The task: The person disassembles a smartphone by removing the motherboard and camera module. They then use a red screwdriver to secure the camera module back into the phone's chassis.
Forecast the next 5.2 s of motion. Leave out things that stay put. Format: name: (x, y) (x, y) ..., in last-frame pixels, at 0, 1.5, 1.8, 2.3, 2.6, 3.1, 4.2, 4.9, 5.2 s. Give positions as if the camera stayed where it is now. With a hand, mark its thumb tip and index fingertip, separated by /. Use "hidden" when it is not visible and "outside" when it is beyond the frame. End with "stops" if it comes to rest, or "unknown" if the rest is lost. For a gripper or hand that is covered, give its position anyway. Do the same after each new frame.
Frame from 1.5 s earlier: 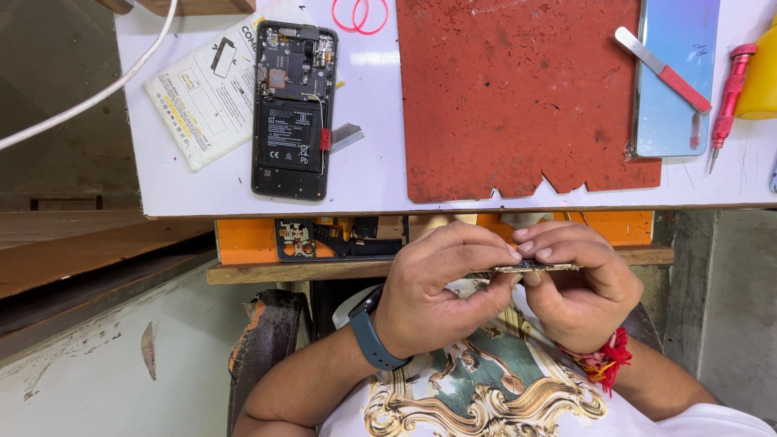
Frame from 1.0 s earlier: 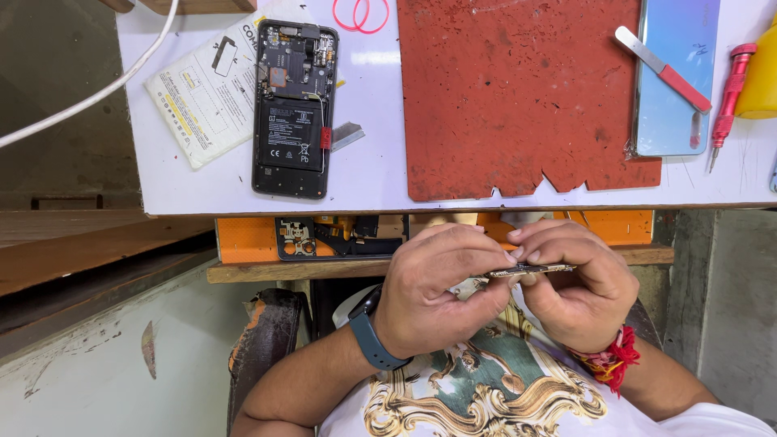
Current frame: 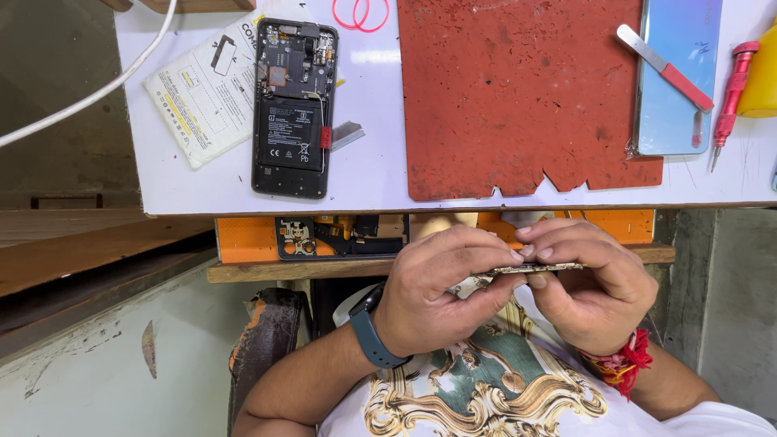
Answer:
phone motherboard with camera module: (535, 268) (556, 274) (556, 275) (538, 261) (519, 256) (504, 253) (500, 246) (501, 257) (516, 273)
left hand: (516, 287)/(516, 260) (527, 301)/(530, 272) (529, 303)/(531, 273) (519, 284)/(518, 262) (503, 268)/(499, 251) (494, 265)/(488, 249) (488, 259)/(488, 239) (499, 271)/(497, 251) (504, 285)/(506, 261)
right hand: (533, 267)/(545, 252) (537, 277)/(556, 258) (539, 277)/(556, 258) (530, 271)/(544, 253) (534, 268)/(531, 245) (515, 271)/(517, 245) (512, 254)/(511, 232) (516, 266)/(519, 249) (526, 272)/(527, 258)

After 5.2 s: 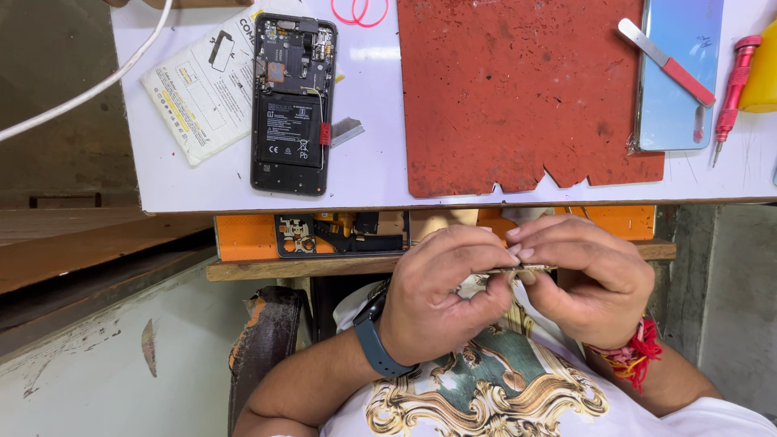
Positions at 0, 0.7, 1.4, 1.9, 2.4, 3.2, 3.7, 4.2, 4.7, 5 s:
phone motherboard with camera module: (516, 269) (520, 276) (509, 231) (515, 188) (515, 161) (525, 156) (522, 155) (550, 152) (514, 166) (520, 162)
black phone chassis with battery: (294, 104) (294, 104) (294, 104) (294, 104) (294, 104) (294, 104) (289, 107) (389, 120) (472, 167) (470, 166)
left hand: (504, 282)/(507, 258) (508, 286)/(514, 264) (488, 238)/(494, 196) (485, 228)/(466, 168) (489, 236)/(489, 190) (381, 161)/(348, 113) (329, 152)/(261, 87) (378, 181)/(339, 79) (443, 217)/(479, 126) (461, 224)/(480, 137)
right hand: (526, 269)/(528, 255) (531, 273)/(534, 260) (543, 235)/(542, 194) (544, 189)/(554, 147) (550, 184)/(562, 146) (542, 202)/(566, 140) (533, 197)/(557, 128) (560, 192)/(590, 121) (533, 209)/(547, 145) (545, 198)/(549, 142)

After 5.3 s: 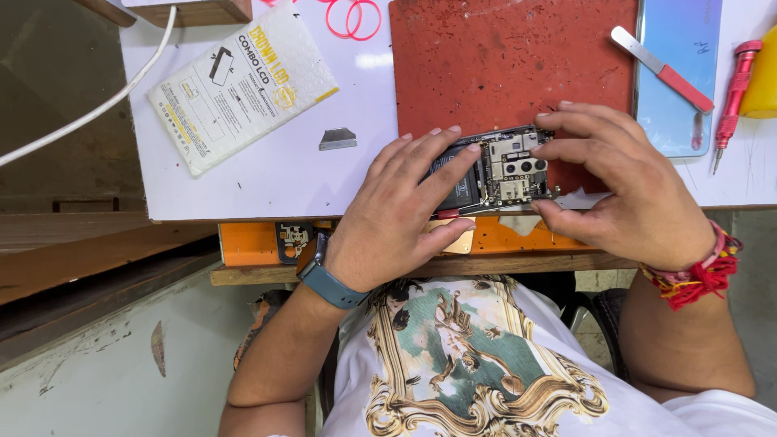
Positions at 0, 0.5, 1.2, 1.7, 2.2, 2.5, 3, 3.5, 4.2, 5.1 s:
left hand: (467, 224)/(474, 145) (468, 219)/(470, 144) (469, 200)/(475, 144) (482, 213)/(481, 162) (474, 222)/(473, 163) (489, 225)/(485, 152) (515, 214)/(507, 116) (512, 214)/(502, 118) (515, 216)/(507, 126) (509, 223)/(500, 180)
right hand: (541, 205)/(542, 150) (541, 210)/(538, 154) (540, 204)/(551, 157) (545, 212)/(551, 166) (535, 211)/(542, 166) (533, 211)/(539, 162) (538, 217)/(547, 139) (533, 186)/(536, 165) (557, 188)/(540, 179) (558, 183)/(560, 166)

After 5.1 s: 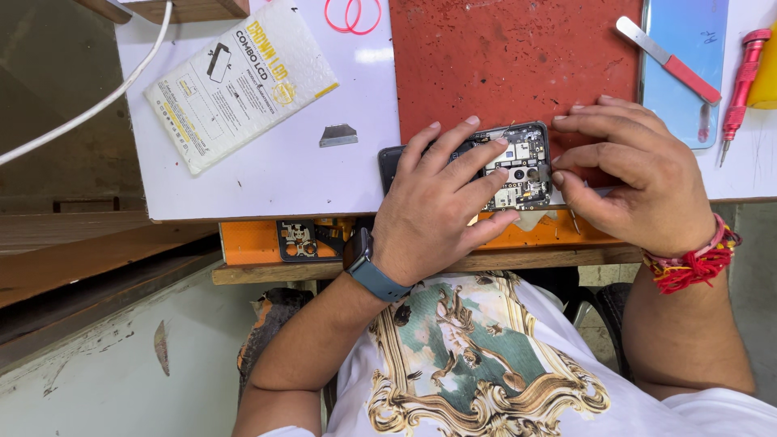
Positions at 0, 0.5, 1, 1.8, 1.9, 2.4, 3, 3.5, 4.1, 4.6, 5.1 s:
phone motherboard with camera module: (517, 168) (513, 163) (513, 163) (516, 164) (516, 164) (514, 161) (511, 162) (513, 160) (513, 160) (515, 147) (520, 124)
black phone chassis with battery: (465, 172) (465, 171) (464, 171) (466, 172) (466, 172) (465, 172) (465, 170) (467, 169) (467, 171) (472, 175) (487, 166)
left hand: (511, 218)/(503, 175) (516, 212)/(496, 170) (514, 214)/(499, 169) (511, 221)/(502, 138) (512, 218)/(503, 136) (512, 220)/(501, 115) (511, 212)/(499, 176) (508, 205)/(494, 173) (484, 217)/(487, 135) (493, 212)/(479, 125) (513, 222)/(486, 131)
right hand: (561, 178)/(563, 160) (546, 201)/(557, 168) (539, 204)/(549, 190) (555, 200)/(559, 181) (555, 200)/(559, 182) (549, 200)/(556, 182) (544, 208)/(537, 185) (536, 193)/(542, 170) (542, 198)/(543, 181) (543, 195)/(566, 143) (546, 152)/(556, 91)

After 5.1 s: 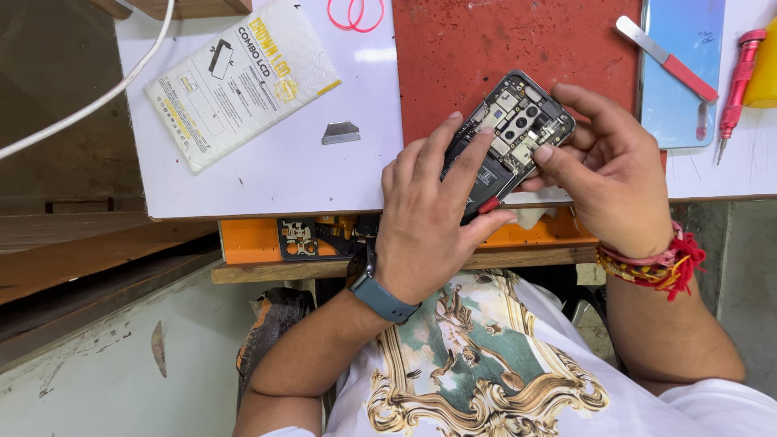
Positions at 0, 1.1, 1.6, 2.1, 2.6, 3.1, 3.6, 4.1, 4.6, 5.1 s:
phone motherboard with camera module: (520, 123) (505, 120) (510, 120) (512, 120) (515, 120) (497, 115) (494, 114) (518, 120) (515, 121) (512, 123)
black phone chassis with battery: (487, 165) (463, 151) (468, 151) (472, 150) (475, 150) (476, 150) (477, 150) (477, 150) (474, 152) (471, 153)
red screwdriver: (737, 91) (745, 87) (773, 96) (599, 154) (562, 147) (522, 100) (508, 99) (596, 122) (621, 134) (605, 133)
left hand: (513, 220)/(486, 129) (479, 199)/(482, 155) (488, 197)/(483, 159) (491, 197)/(484, 161) (495, 197)/(489, 162) (494, 195)/(489, 164) (497, 196)/(491, 164) (497, 195)/(497, 158) (492, 192)/(477, 122) (485, 193)/(475, 135)
right hand: (545, 151)/(554, 91) (739, 118)/(754, 113) (760, 111)/(761, 123) (596, 159)/(609, 138) (560, 158)/(574, 131) (529, 114)/(519, 81) (514, 108)/(498, 74) (599, 128)/(593, 110) (591, 132)/(595, 111) (566, 145)/(566, 110)

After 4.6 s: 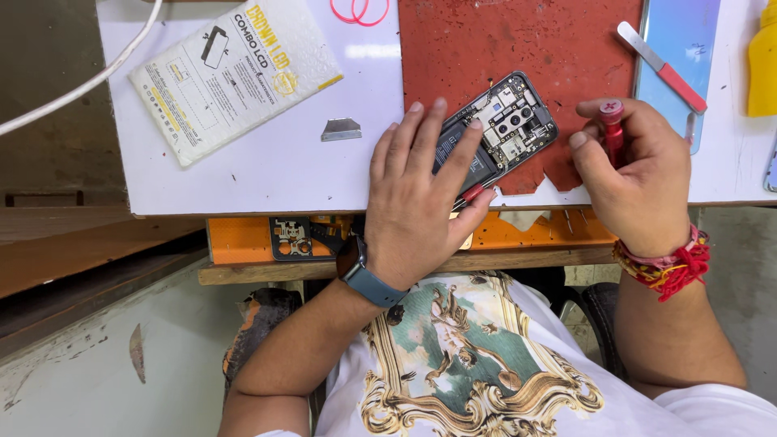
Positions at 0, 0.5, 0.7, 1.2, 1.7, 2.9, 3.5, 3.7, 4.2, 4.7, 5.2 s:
phone motherboard with camera module: (511, 123) (509, 125) (520, 134) (524, 157) (511, 198) (504, 211) (508, 215) (509, 217) (512, 222) stops
black phone chassis with battery: (470, 153) (467, 154) (474, 157) (481, 183) (491, 223) (490, 249) (491, 250) (492, 250) (496, 260) stops
red screwdriver: (613, 140) (598, 137) (602, 125) (592, 133) (573, 162) (585, 209) (581, 199) (587, 203) stops
left hand: (487, 193)/(474, 123) (479, 194)/(472, 136) (483, 198)/(480, 149) (502, 238)/(475, 136) (502, 195)/(509, 169) (489, 217)/(491, 202) (492, 226)/(493, 204) (495, 227)/(497, 206) (497, 230)/(497, 210) (499, 238)/(498, 216) (499, 237)/(497, 215)
right hand: (582, 137)/(586, 116) (559, 148)/(560, 114) (572, 135)/(555, 119) (541, 148)/(557, 143) (523, 191)/(542, 181) (532, 204)/(556, 177) (530, 219)/(538, 182) (530, 219)/(548, 182) (538, 228)/(541, 183) (542, 223)/(547, 185) (541, 216)/(547, 181)

